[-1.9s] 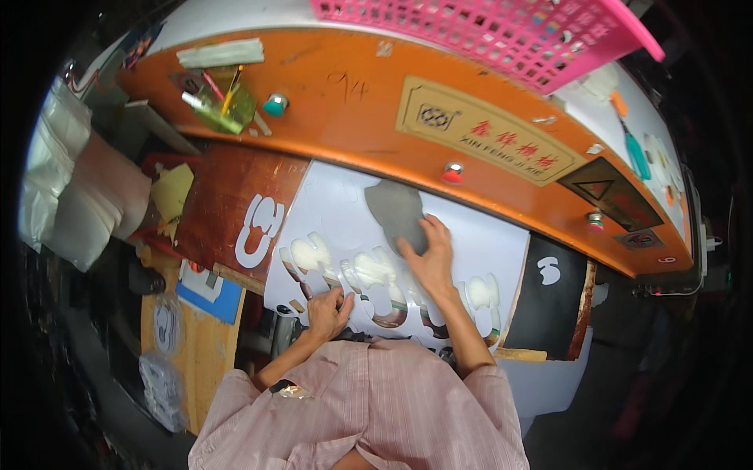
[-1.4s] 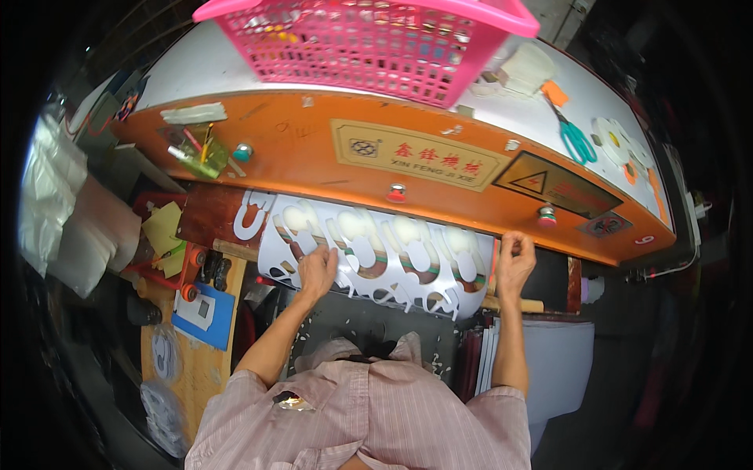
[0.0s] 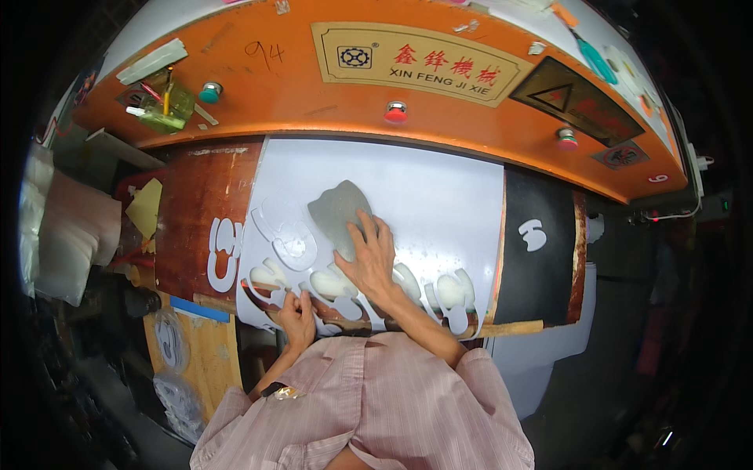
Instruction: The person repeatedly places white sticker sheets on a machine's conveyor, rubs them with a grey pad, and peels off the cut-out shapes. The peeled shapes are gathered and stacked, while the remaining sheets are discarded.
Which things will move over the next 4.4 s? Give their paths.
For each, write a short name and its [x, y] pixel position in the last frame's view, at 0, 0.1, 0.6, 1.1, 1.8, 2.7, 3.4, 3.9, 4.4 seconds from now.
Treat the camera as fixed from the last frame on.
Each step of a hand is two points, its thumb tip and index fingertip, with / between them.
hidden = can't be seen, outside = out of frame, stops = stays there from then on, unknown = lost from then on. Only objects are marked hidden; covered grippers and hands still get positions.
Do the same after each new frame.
grey sole-shaped cutting die: [342, 217] [348, 216] [406, 210] [417, 170] hidden [415, 213] [466, 221] [469, 175] [469, 175]
white die-cut sticker sheet: [379, 235] [378, 227] [370, 222] [369, 207] [394, 173] [380, 224] [386, 213] [386, 195] [398, 163]
wooden sliding tray with white cutting board: [371, 229] [371, 229] [371, 229] [362, 189] [379, 213] [379, 213] [379, 213] [384, 179] [408, 154]
left hand: [304, 291]/[302, 308] [307, 292]/[304, 309] [308, 285]/[306, 299] [310, 232]/[306, 245] [323, 169]/[316, 182] [297, 263]/[299, 270] [299, 270]/[300, 280] [305, 211]/[299, 227] [319, 151]/[319, 171]
right hand: [339, 254]/[351, 225] [348, 251]/[359, 223] [406, 243]/[415, 222] [535, 170]/[531, 174] [517, 198]/[511, 209] [421, 254]/[443, 226] [461, 241]/[475, 223] [552, 170]/[549, 173] [567, 129]/[564, 139]

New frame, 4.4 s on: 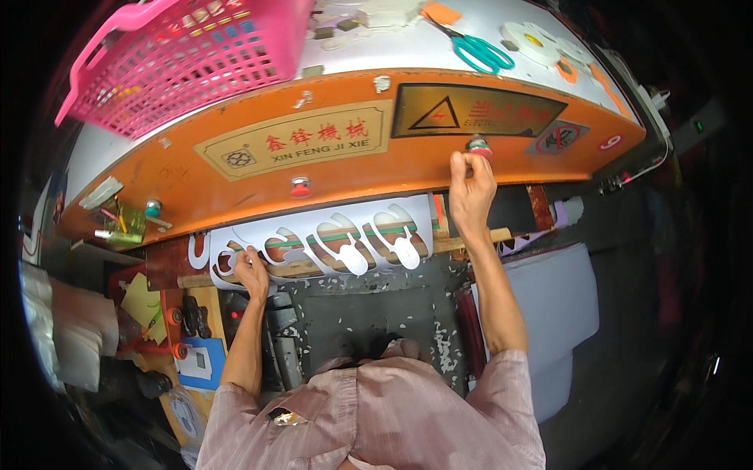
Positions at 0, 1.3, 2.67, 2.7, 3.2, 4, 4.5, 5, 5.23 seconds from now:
grey sole-shaped cutting die: [401, 221] [401, 221] [239, 284] [239, 282] [235, 266] [235, 266] [235, 266] [235, 266] [233, 284]
white die-cut sticker sheet: [322, 235] [279, 282] [275, 323] [277, 322] [276, 302] [295, 253] [284, 291] [289, 315] [296, 311]
wooden sliding tray with white cutting board: [329, 223] [271, 273] [237, 323] [237, 323] [252, 296] [291, 241] [285, 270] [291, 300] [290, 300]
left hand: [249, 245]/[256, 260] [239, 314]/[243, 325] [256, 391]/[255, 402] [257, 389]/[256, 400] [250, 358]/[250, 369] [234, 284]/[238, 297] [233, 318]/[236, 326] [249, 374]/[249, 384] [254, 386]/[256, 398]
right hand: [457, 158]/[459, 168] [360, 314]/[359, 307] [217, 319]/[225, 295] [216, 317]/[225, 294] [300, 275]/[306, 265] [446, 244]/[447, 256] [424, 288]/[428, 303] [246, 317]/[256, 288] [226, 319]/[226, 295]

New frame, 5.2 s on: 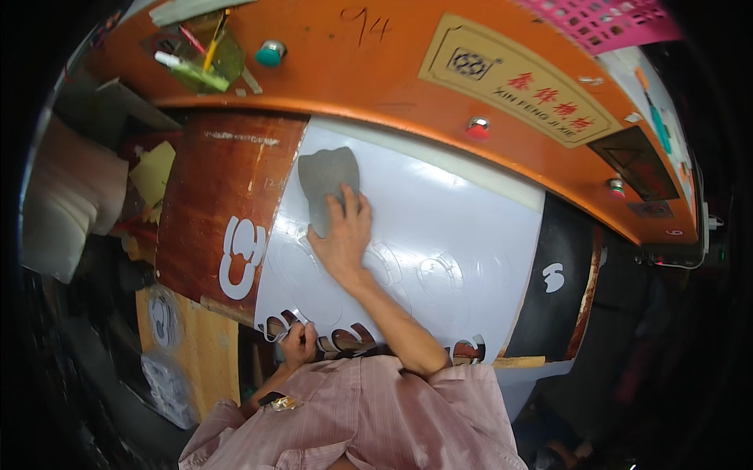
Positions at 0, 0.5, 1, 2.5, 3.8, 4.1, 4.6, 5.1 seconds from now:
grey sole-shaped cutting die: [328, 187] [402, 204] [423, 165] [423, 165] [496, 211] [500, 198] stops
white die-cut sticker sheet: [400, 247] [396, 248] [405, 228] [427, 220] [408, 246] [411, 235] [424, 207] [437, 191]
wooden sliding tray with white cutting board: [388, 233] [388, 233] [397, 213] [434, 214] [434, 228] [436, 225] [446, 200] [456, 188]
left hand: [309, 323]/[304, 338] [313, 321]/[309, 333] [321, 281]/[315, 296] [329, 269]/[327, 280] [321, 318]/[318, 331] [321, 305]/[318, 320] [339, 239]/[335, 256] [355, 197]/[346, 219]
right hand: [314, 230]/[332, 198] [393, 240]/[403, 212] [529, 212]/[527, 210] [533, 282]/[538, 281] [510, 234]/[513, 206] [552, 229]/[546, 230] [624, 193]/[616, 195] [564, 261]/[557, 262]

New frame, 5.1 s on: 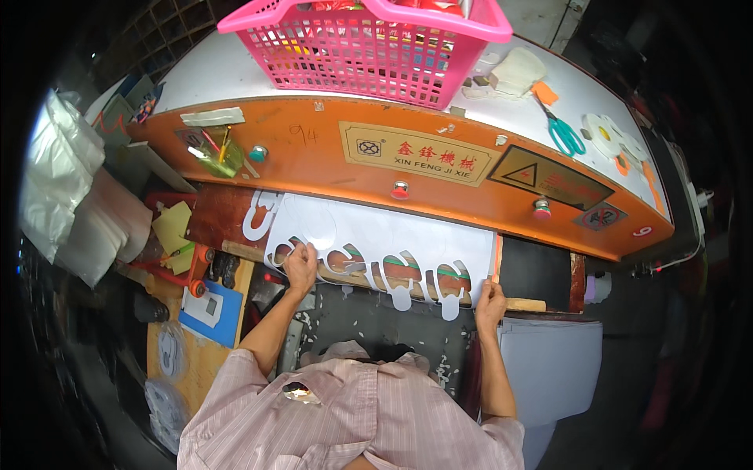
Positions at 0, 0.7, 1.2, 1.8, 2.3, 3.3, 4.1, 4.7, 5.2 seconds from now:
grey sole-shaped cutting die: [415, 238] [415, 238] [412, 289] [510, 333] [505, 343] stops
white die-cut sticker sheet: [382, 242] [375, 269] [374, 304] stops
wooden sliding tray with white cutting board: [382, 235] [367, 263] [375, 290] stops
bunch of white U-shaped cut-outs: hidden hidden hidden [443, 326] [443, 326] [453, 318] [352, 209] [411, 341] [401, 336]
left hand: [311, 244]/[307, 259] [293, 303]/[291, 311] [289, 369]/[282, 368] [387, 300]/[386, 277] [396, 302]/[396, 280] [447, 323]/[452, 320] [370, 267]/[376, 252] [406, 359]/[415, 337] [409, 337]/[417, 323]
right hand: [488, 282]/[487, 285] [456, 331]/[458, 332] [420, 308]/[424, 274] [497, 342]/[520, 340] [471, 368]/[477, 367] [457, 338]/[472, 340] [438, 333]/[450, 329] [419, 341]/[420, 340] [415, 334]/[425, 332]

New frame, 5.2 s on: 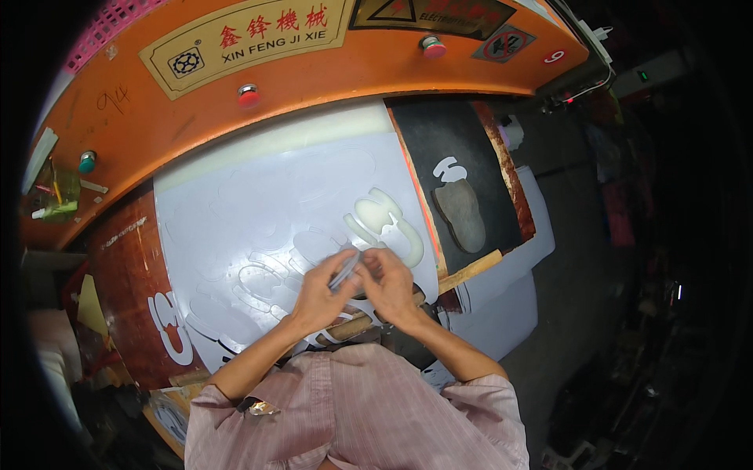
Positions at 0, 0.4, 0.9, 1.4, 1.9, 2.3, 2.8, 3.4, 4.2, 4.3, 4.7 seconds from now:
bunch of white U-shaped cut-outs: [345, 270] [245, 211] [230, 259] [304, 307] [278, 305] [225, 286] [123, 274] [251, 341] [200, 328] [170, 320] [126, 240]
left hand: [351, 275]/[350, 251] [211, 213]/[217, 240] [245, 301]/[235, 267] [301, 342]/[287, 311] [256, 319]/[260, 303] [194, 301]/[206, 300] [118, 313]/[118, 301] [250, 375]/[231, 350] [178, 341]/[184, 331] [143, 329]/[155, 331] [121, 252]/[122, 236]
right hand: [357, 266]/[367, 257] [345, 277]/[356, 266] [317, 304]/[323, 287] [305, 314]/[309, 304] [271, 315]/[279, 320] [292, 318]/[292, 310] [289, 335]/[292, 328] [258, 368]/[258, 367] [225, 355]/[229, 356] [231, 352]/[233, 350] [302, 234]/[307, 215]

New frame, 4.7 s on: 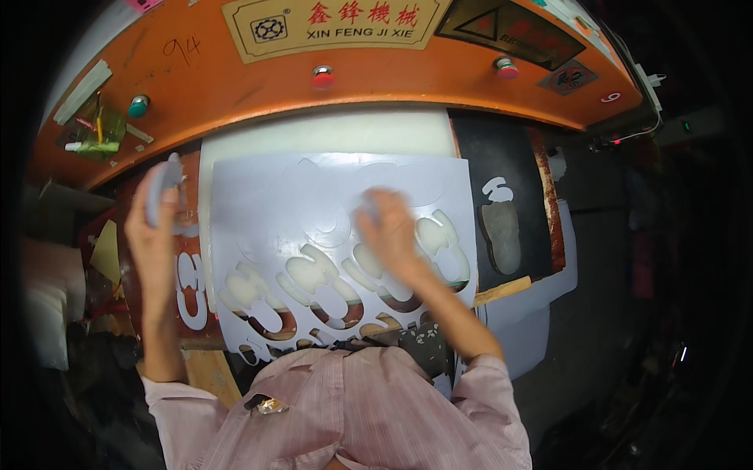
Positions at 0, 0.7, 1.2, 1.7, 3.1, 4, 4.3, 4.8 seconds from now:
white die-cut sticker sheet: [341, 249] [348, 239] [343, 232] [345, 237] [352, 199] [352, 199] [330, 199] [308, 198]
bunch of white U-shaped cut-outs: [165, 188] [408, 175] [398, 171] [336, 155] [347, 173] [314, 157] [235, 128] [195, 140]
left hand: [170, 192]/[172, 176] [433, 194]/[405, 160] [411, 175]/[399, 156] [329, 141]/[333, 162] [352, 194]/[346, 156] [322, 161]/[319, 147] [236, 127]/[244, 133] [213, 183]/[209, 154]
right hand: [357, 218]/[366, 201] [439, 177]/[442, 168] [430, 151]/[439, 144] [411, 188]/[414, 187] [361, 180]/[364, 181] [320, 176]/[328, 181] [335, 186]/[337, 190] [303, 188]/[314, 173]

